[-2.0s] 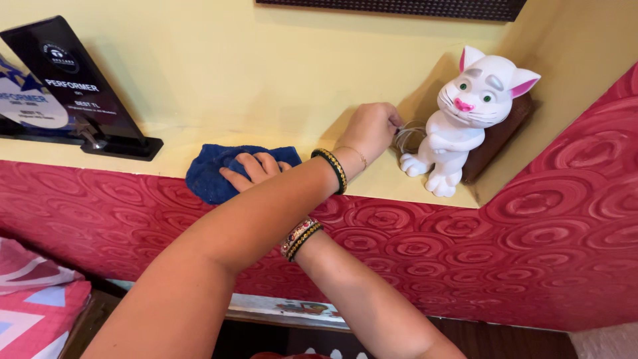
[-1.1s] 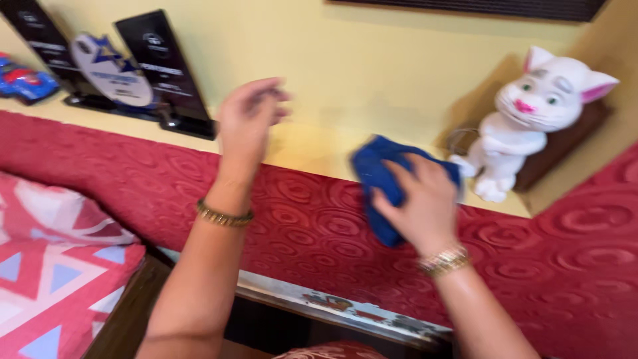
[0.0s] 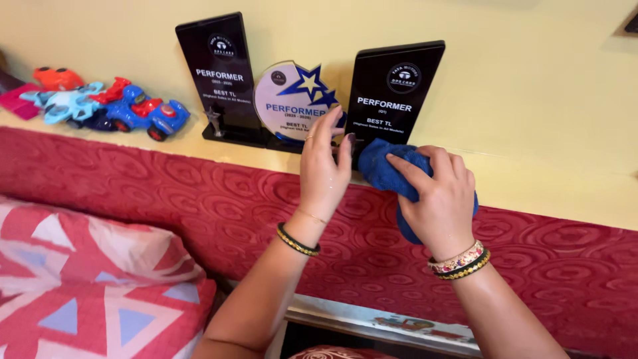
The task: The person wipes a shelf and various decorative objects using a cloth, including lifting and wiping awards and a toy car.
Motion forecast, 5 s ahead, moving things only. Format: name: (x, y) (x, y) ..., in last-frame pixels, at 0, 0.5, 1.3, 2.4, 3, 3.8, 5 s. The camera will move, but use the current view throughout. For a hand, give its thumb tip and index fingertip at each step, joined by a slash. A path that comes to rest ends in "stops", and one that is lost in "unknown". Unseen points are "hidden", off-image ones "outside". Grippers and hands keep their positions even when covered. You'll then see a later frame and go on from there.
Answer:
blue cloth: (404, 179) (487, 195) outside outside (535, 240) (537, 258) outside
black rectangular award: (389, 108) (388, 111) (604, 149) (590, 148) (611, 148) (610, 153) (585, 153)
left hand: (348, 140)/(340, 110) (372, 65)/(372, 45) (610, 108)/(607, 92) (516, 206)/(510, 135) (504, 199)/(511, 122) (511, 195)/(535, 155) (533, 197)/(548, 164)
right hand: (409, 193)/(394, 158) (497, 189)/(505, 158) outside outside (511, 219)/(519, 183) (537, 247)/(547, 224) (600, 139)/(625, 109)

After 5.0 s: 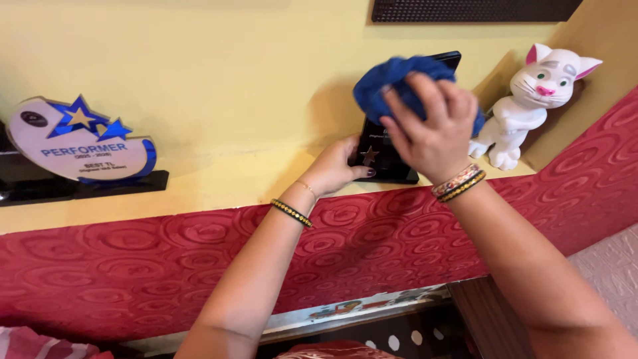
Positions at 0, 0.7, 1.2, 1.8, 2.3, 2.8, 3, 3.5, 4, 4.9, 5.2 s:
blue cloth: (404, 88) (416, 173) (397, 75) (473, 114) (439, 208) (356, 257) (382, 236) (347, 172) (430, 266) (456, 210) (447, 212)
black rectangular award: (401, 125) (405, 122) (398, 123) (403, 123) (401, 121) (400, 122) (394, 119) (393, 115) (388, 115) (391, 121) (387, 125)
left hand: (370, 174)/(376, 141) (373, 174)/(374, 151) (371, 176)/(378, 141) (370, 172)/(369, 152) (371, 173)/(364, 157) (368, 173)/(366, 153) (365, 167)/(360, 138) (370, 174)/(365, 144) (361, 162)/(357, 134) (410, 161)/(340, 112) (398, 173)/(367, 122)
right hand: (383, 116)/(385, 89) (395, 185)/(392, 167) (400, 86)/(386, 59) (485, 83)/(501, 57) (413, 177)/(424, 164) (348, 235)/(351, 210) (329, 238)/(327, 225) (328, 228)/(334, 214) (400, 240)/(400, 224) (455, 183)/(453, 164) (431, 196)/(423, 167)

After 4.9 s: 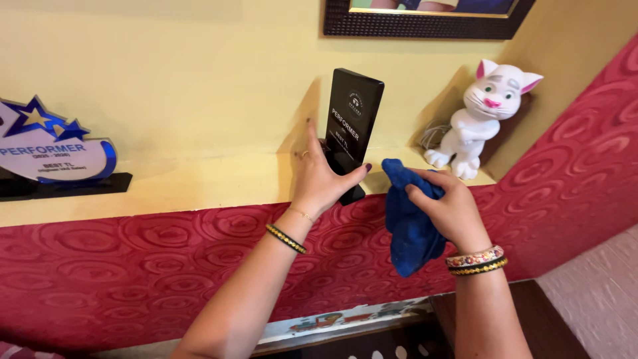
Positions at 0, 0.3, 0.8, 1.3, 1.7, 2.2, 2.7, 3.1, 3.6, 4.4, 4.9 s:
blue cloth: (411, 217) (397, 218) (381, 201) (377, 234) (423, 225) (360, 97) (468, 208) (409, 169) (335, 183) (214, 175) (218, 175)
black rectangular award: (349, 130) (348, 132) (349, 129) (347, 131) (341, 131) (335, 135) (340, 136) (311, 111) (174, 59) (349, 116) (338, 116)
left hand: (367, 169)/(302, 121) (354, 180)/(329, 131) (353, 182)/(334, 134) (355, 181)/(334, 133) (374, 169)/(313, 132) (332, 191)/(315, 129) (327, 166)/(324, 144) (294, 129)/(291, 140) (167, 85)/(176, 88) (326, 126)/(321, 136) (317, 131)/(303, 126)
right hand: (409, 190)/(409, 173) (383, 202)/(376, 174) (353, 166)/(354, 158) (361, 214)/(355, 197) (424, 202)/(419, 170) (336, 81)/(320, 55) (467, 166)/(474, 137) (411, 146)/(417, 127) (301, 170)/(317, 149) (176, 184)/(203, 154) (173, 185)/(203, 158)

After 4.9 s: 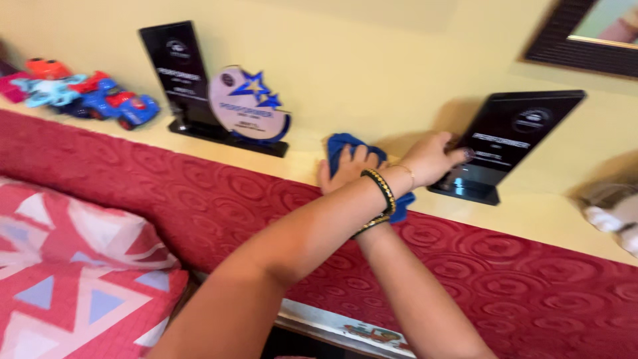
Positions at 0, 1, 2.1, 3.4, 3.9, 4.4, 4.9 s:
blue cloth: (359, 168) (311, 193) (427, 266) (423, 234) (414, 231) (390, 238) (389, 223)
round award with blue stars: (247, 110) (253, 110) (354, 137) (374, 148) (377, 153) (376, 149) (374, 148)
left hand: (466, 153)/(449, 144) (211, 76)/(210, 54) (324, 93)/(326, 92) (344, 191)/(308, 130) (340, 188)/(321, 143) (345, 189)/(325, 149) (343, 188)/(325, 150)
right hand: (322, 165)/(350, 148) (283, 181)/(284, 165) (444, 228)/(436, 203) (404, 198)/(411, 173) (380, 210)/(390, 191) (382, 222)/(382, 199) (368, 211)/(375, 189)

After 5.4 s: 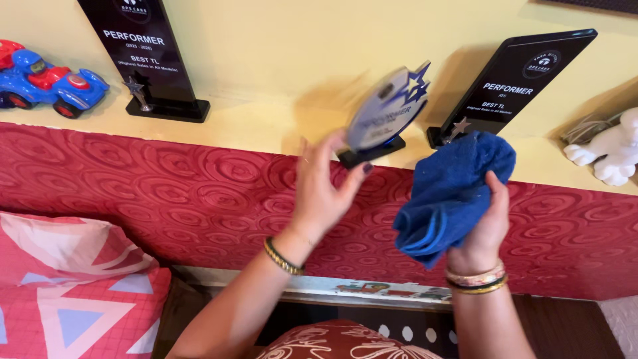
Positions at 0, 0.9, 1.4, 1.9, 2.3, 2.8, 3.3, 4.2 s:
blue cloth: (454, 194) (434, 196) (398, 205) (416, 232) (407, 188) (356, 202) (472, 239) (323, 192)
round award with blue stars: (387, 115) (383, 108) (384, 105) (384, 105) (384, 105) (378, 95) (367, 99) (366, 92)
left hand: (366, 167)/(343, 129) (370, 157)/(343, 115) (379, 173)/(383, 161) (361, 216)/(359, 208) (397, 125)/(388, 60) (371, 98)/(400, 41) (370, 91)/(371, 50) (342, 100)/(334, 112)
right hand: (491, 175)/(467, 157) (483, 179)/(482, 163) (441, 189)/(465, 165) (458, 222)/(429, 196) (405, 197)/(430, 169) (363, 197)/(366, 168) (483, 183)/(505, 187) (318, 168)/(327, 145)

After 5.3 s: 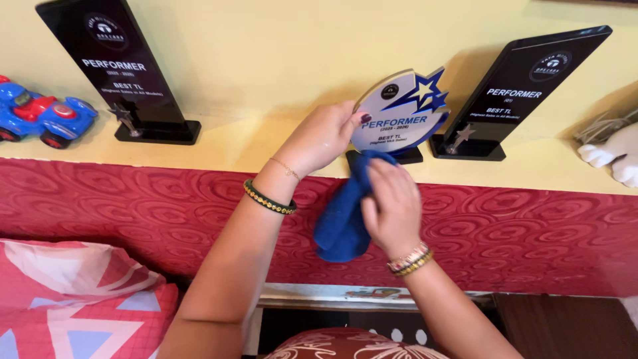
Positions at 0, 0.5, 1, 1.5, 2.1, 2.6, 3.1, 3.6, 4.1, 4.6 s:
blue cloth: (351, 209) (459, 119) (416, 141) (436, 126) (433, 152) (416, 199) (398, 179) (458, 217) (439, 195) (476, 221)
round award with blue stars: (399, 118) (387, 120) (390, 101) (384, 124) (397, 128) (409, 134) (411, 125) (416, 136) (415, 132) (406, 130)
left hand: (364, 113)/(353, 122) (354, 92)/(387, 93) (319, 90)/(381, 104) (354, 113)/(384, 127) (360, 114)/(390, 127) (359, 113)/(370, 143) (345, 107)/(390, 120) (365, 110)/(383, 125) (365, 110)/(391, 118) (356, 107)/(364, 134)
right hand: (371, 197)/(370, 171) (398, 123)/(432, 82) (367, 173)/(355, 130) (395, 107)/(422, 64) (423, 121)/(459, 88) (387, 208)/(388, 184) (370, 186)/(362, 150) (444, 206)/(441, 181) (406, 197)/(394, 178) (461, 206)/(458, 180)

